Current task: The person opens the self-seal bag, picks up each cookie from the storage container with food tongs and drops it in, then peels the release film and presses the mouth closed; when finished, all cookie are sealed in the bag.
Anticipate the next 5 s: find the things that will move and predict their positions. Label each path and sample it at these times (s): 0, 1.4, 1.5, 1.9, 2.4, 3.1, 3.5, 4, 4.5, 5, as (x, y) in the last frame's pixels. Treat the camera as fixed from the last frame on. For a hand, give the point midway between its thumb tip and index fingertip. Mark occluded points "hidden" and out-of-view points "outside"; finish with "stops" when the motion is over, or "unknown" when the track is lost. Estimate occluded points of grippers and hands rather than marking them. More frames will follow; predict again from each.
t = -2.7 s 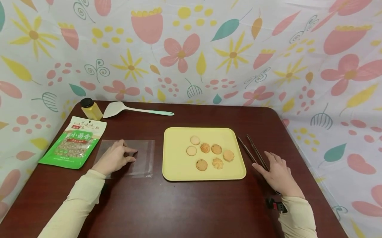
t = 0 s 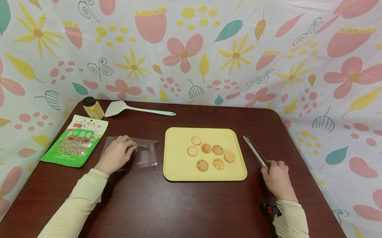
metal food tongs: (260, 157) (257, 151) (256, 152) (247, 149) (231, 155) (229, 163) (228, 163) (227, 162) (219, 158) (194, 158)
orange swirl cookie: (206, 148) (206, 148) (206, 148) (206, 148) (206, 148) (206, 148) (207, 149) (205, 148) (196, 143) (170, 150)
right hand: (273, 166) (271, 160) (270, 159) (260, 157) (246, 162) (241, 168) (241, 167) (240, 166) (233, 162) (207, 162)

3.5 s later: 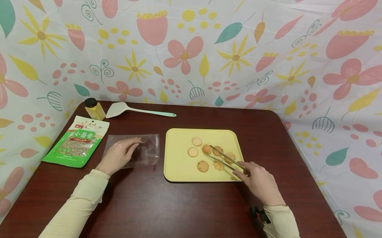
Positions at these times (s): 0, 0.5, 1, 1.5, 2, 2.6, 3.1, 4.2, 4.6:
metal food tongs: (229, 163) (227, 162) (220, 158) (195, 157) (177, 156) (164, 153) (161, 150) (157, 153) (156, 154)
orange swirl cookie: (207, 149) (206, 148) (196, 144) (170, 150) (151, 151) (140, 149) hidden hidden (136, 154)
right hand: (241, 168) (241, 167) (233, 163) (208, 162) (189, 159) (177, 155) (176, 153) (169, 155) (169, 156)

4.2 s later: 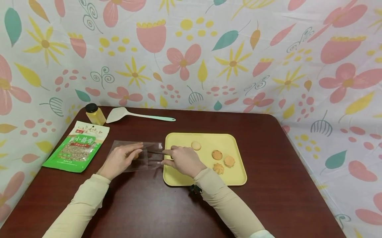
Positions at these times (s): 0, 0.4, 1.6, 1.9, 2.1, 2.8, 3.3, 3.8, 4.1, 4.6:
metal food tongs: (156, 157) (156, 157) (180, 162) (200, 157) (212, 153) (219, 155) (217, 158) stops
right hand: (168, 159) (168, 159) (195, 165) (216, 162) (228, 160) (235, 161) (233, 163) (231, 163) (228, 164) (227, 164)

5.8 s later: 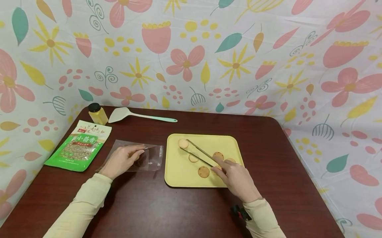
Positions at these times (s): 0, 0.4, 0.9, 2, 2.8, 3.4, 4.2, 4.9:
metal food tongs: (204, 156) (194, 161) (177, 166) (164, 165) (162, 165) (166, 167) (200, 158) (220, 164)
pale round cookie: (183, 143) (171, 149) (152, 156) (138, 160) stops
right hand: (218, 164) (208, 166) (190, 170) (174, 167) (172, 167) (177, 168) (220, 168) (238, 171)

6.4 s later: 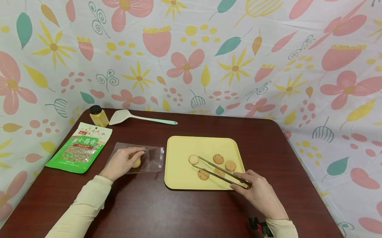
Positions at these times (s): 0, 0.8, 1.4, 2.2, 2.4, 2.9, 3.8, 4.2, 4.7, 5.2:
metal food tongs: (221, 173) (220, 172) (219, 171) (217, 171) (217, 170) (207, 166) (183, 167) (177, 167) (174, 165) (172, 165)
pale round cookie: (193, 159) (193, 160) (193, 159) (191, 160) (191, 157) (180, 155) (155, 159) (150, 160) (147, 159) (146, 159)
right hand: (237, 180) (236, 179) (233, 179) (233, 177) (233, 176) (224, 173) (199, 171) (193, 171) (190, 169) (188, 169)

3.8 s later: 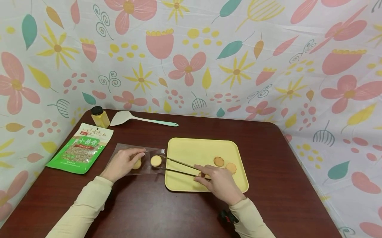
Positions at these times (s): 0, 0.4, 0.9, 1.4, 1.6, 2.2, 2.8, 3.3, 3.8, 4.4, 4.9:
metal food tongs: (184, 169) (178, 169) (175, 167) (173, 167) (173, 167) (174, 168) (178, 169) (187, 169) (210, 165) (234, 181) (238, 186)
pale round cookie: (156, 161) (151, 161) (148, 160) (147, 161) (146, 161) (148, 163) stops
right hand: (200, 173) (194, 173) (191, 171) (188, 171) (188, 171) (189, 172) (193, 172) (203, 173) (226, 172) (251, 188) (254, 193)

